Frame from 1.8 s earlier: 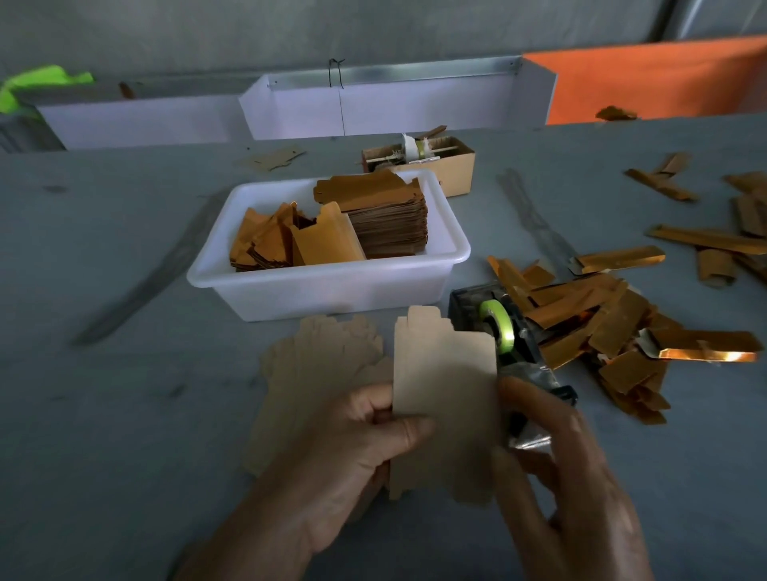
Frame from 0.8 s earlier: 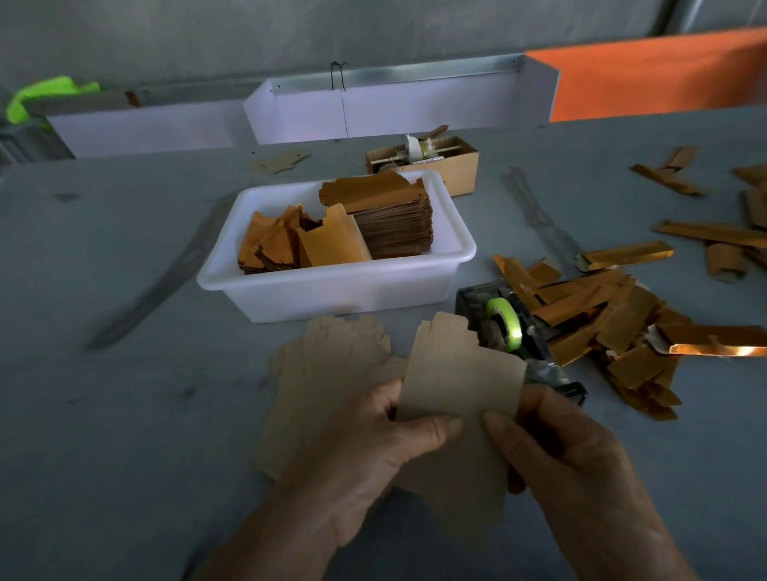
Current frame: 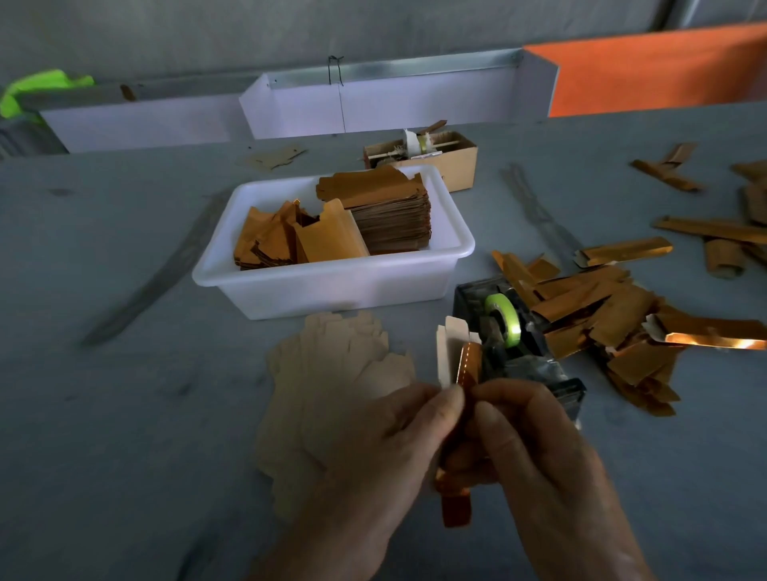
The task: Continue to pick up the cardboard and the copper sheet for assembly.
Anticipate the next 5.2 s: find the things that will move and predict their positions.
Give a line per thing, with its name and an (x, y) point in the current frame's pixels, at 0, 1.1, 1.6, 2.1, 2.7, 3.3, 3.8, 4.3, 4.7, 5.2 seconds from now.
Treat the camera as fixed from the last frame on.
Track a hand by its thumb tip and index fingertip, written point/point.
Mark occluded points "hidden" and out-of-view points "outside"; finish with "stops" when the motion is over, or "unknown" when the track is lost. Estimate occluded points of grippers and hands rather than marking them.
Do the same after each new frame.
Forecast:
copper-faced cardboard box blank: (459, 419) (492, 407) (490, 420) (494, 428) (513, 410) (534, 421) (557, 404) (567, 407) (560, 419) (558, 430)
left hand: (471, 389)/(484, 421) (488, 429)/(498, 431) (458, 427)/(471, 398) (476, 402)/(481, 403) (492, 384)/(503, 406) (527, 403)/(542, 430) (544, 387)/(546, 402) (548, 382)/(550, 402) (539, 385)/(547, 407) (542, 409)/(555, 426)
right hand: (478, 424)/(464, 395) (474, 397)/(461, 383) (484, 406)/(464, 403) (529, 399)/(509, 386) (539, 366)/(534, 372) (578, 394)/(572, 400) (551, 408)/(552, 420) (598, 406)/(595, 409) (592, 436)/(552, 399) (540, 413)/(566, 354)

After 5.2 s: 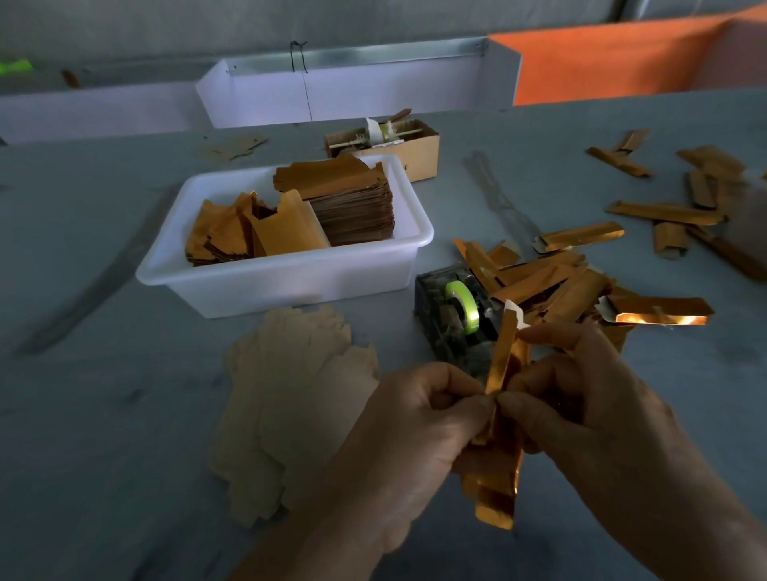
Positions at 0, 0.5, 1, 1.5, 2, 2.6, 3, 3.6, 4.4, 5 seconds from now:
copper-faced cardboard box blank: (505, 413) (510, 379) (496, 406) (543, 311) (533, 306) stops
copper-faced cardboard box blank: hidden hidden (318, 429) (332, 435) (339, 430) (395, 428) (412, 432) (352, 407) (380, 397) (393, 400)
left hand: (493, 394)/(505, 409) (487, 386)/(497, 411) (475, 385)/(473, 408) (330, 364)/(314, 341) (343, 387)/(313, 396) (374, 410)/(385, 380) (378, 432)/(391, 374) (334, 383)/(355, 369) (390, 404)/(389, 374) (411, 381)/(420, 425)
right hand: (491, 397)/(512, 338) (487, 406)/(517, 370) (493, 430)/(470, 391) (560, 295)/(557, 264) (589, 308)/(578, 289) (403, 437)/(416, 397) (430, 425)/(425, 417) (416, 437)/(436, 456) (416, 392)/(427, 399) (402, 398)/(403, 406)

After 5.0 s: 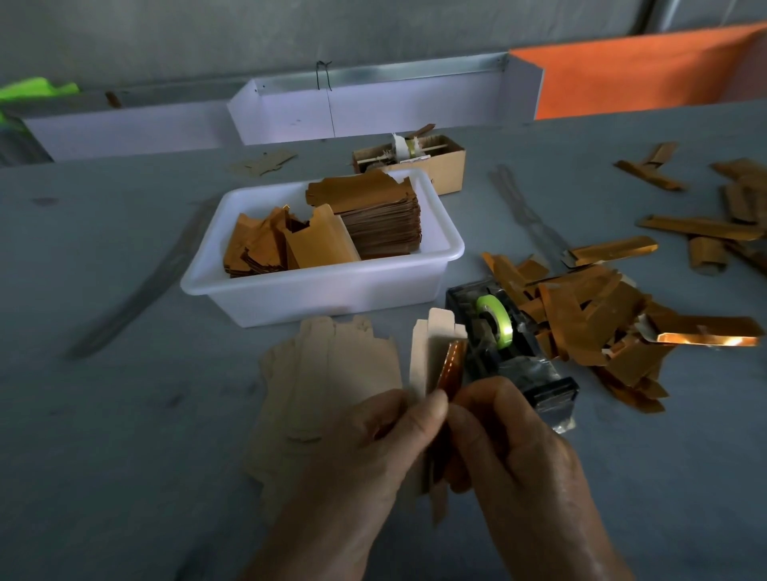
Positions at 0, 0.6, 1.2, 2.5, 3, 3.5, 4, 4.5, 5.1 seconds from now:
copper-faced cardboard box blank: (440, 413) (465, 449) (484, 415) (521, 411) (526, 412) (543, 408) (543, 404) (534, 425) (527, 435)
left hand: (451, 395)/(459, 439) (460, 430)/(458, 423) (476, 451)/(451, 437) (501, 384)/(510, 403) (511, 386)/(519, 403) (528, 386)/(530, 400) (532, 381)/(535, 391) (532, 414)/(535, 417) (520, 410)/(534, 426)
right hand: (443, 411)/(442, 419) (458, 401)/(452, 404) (464, 390)/(454, 403) (526, 369)/(522, 379) (554, 380)/(555, 394) (541, 405)/(544, 412) (587, 391)/(586, 396) (559, 435)/(508, 402) (520, 423)/(543, 395)

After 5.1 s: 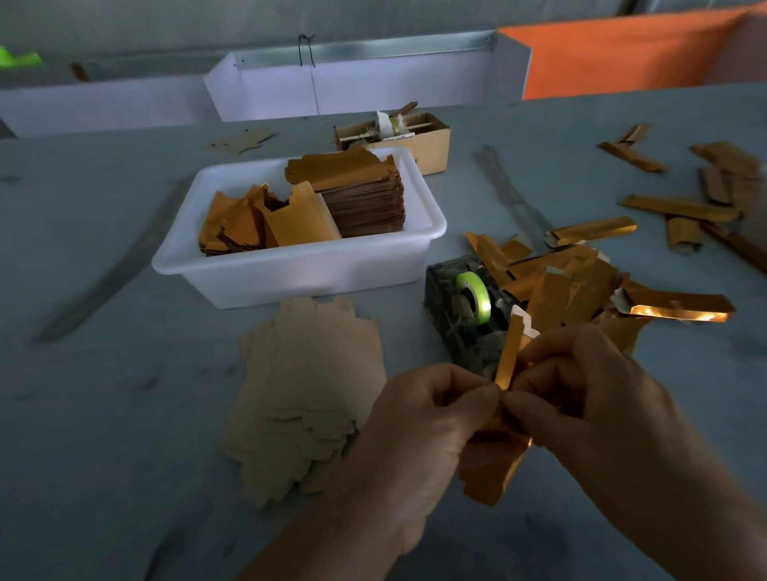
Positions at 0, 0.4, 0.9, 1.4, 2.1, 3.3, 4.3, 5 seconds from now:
copper-faced cardboard box blank: (503, 407) (520, 369) (508, 403) (576, 319) (566, 322) stops
copper-faced cardboard box blank: (338, 365) (338, 365) (338, 365) (338, 372) (333, 384) (399, 380) (408, 379) (431, 411)
left hand: (498, 384)/(511, 400) (496, 387)/(513, 402) (498, 381)/(480, 352) (350, 360)/(288, 341) (297, 350)/(293, 349) (420, 387)/(404, 360) (412, 338)/(435, 386) (428, 398)/(435, 387)
right hand: (498, 397)/(520, 368) (491, 387)/(525, 359) (504, 398)/(486, 370) (577, 286)/(595, 271) (522, 358)/(503, 327) (435, 381)/(419, 374) (420, 387)/(416, 374) (450, 378)/(430, 354)

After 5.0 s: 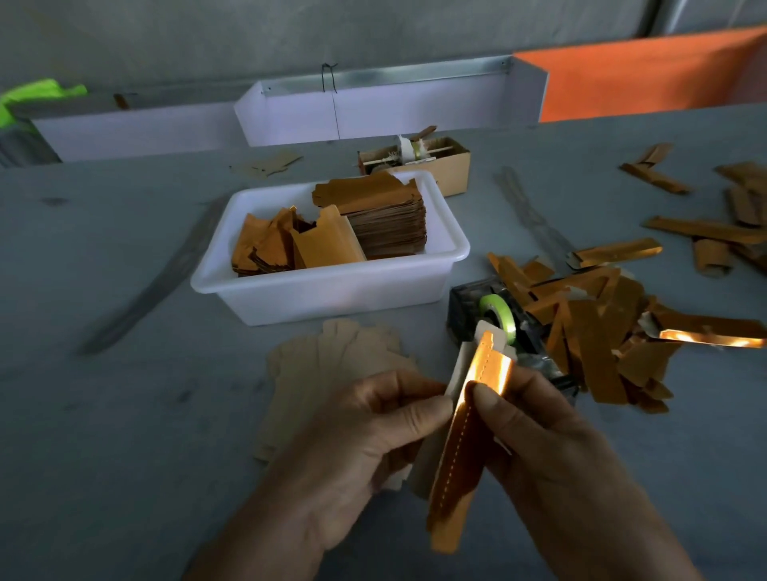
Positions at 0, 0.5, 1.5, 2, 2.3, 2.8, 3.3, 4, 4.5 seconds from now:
copper-faced cardboard box blank: (465, 434) (444, 431) (437, 394) (454, 386) (455, 430) (466, 405) (481, 410) (478, 425) (532, 418)
left hand: (458, 420)/(463, 409) (455, 368)/(449, 305) (445, 401)/(444, 381) (470, 376)/(464, 421) (472, 411)/(482, 416) (456, 476)/(452, 388) (466, 439)/(474, 387) (470, 389)/(475, 409) (513, 381)/(521, 406)
right hand: (479, 401)/(458, 376) (473, 394)/(472, 397) (437, 428)/(467, 412) (449, 403)/(455, 404) (473, 393)/(452, 389) (464, 379)/(444, 382) (469, 384)/(462, 386) (571, 342)/(560, 361) (533, 366)/(523, 376)

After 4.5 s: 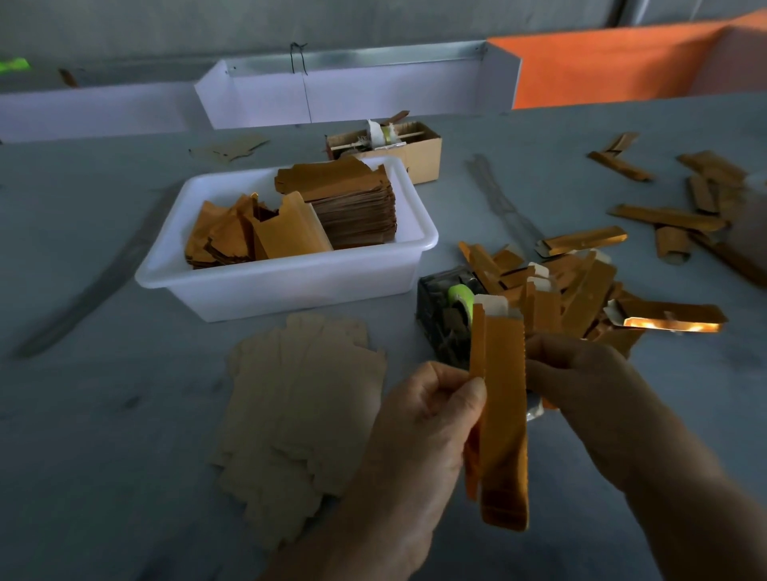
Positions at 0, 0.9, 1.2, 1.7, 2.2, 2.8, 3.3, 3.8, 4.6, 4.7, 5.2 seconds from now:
copper-faced cardboard box blank: (500, 411) (508, 407) (510, 408) (502, 413) (495, 405) (511, 375) (498, 404) (571, 335) stops
copper-faced cardboard box blank: hidden hidden hidden hidden (332, 406) (332, 406) (332, 406) (332, 406) (383, 402) (385, 408) (385, 396)
stack of flat cardboard blanks: (297, 419) (297, 419) (297, 419) (297, 419) (297, 419) (297, 419) (297, 419) (288, 455) (373, 463) (376, 481) (368, 482)
left hand: (479, 376)/(486, 401) (505, 378)/(512, 391) (508, 379)/(511, 388) (498, 390)/(509, 404) (496, 391)/(506, 403) (490, 395)/(506, 411) (474, 392)/(477, 354) (309, 368)/(242, 341) (372, 375)/(347, 335) (365, 363)/(352, 350) (359, 346)/(363, 338)
right hand: (500, 358)/(491, 368) (508, 391)/(512, 402) (520, 394)/(521, 397) (535, 424)/(498, 396) (491, 394)/(515, 366) (475, 404)/(531, 371) (490, 401)/(468, 399) (597, 290)/(607, 288) (390, 471)/(386, 399) (394, 470)/(389, 396) (433, 443)/(422, 423)

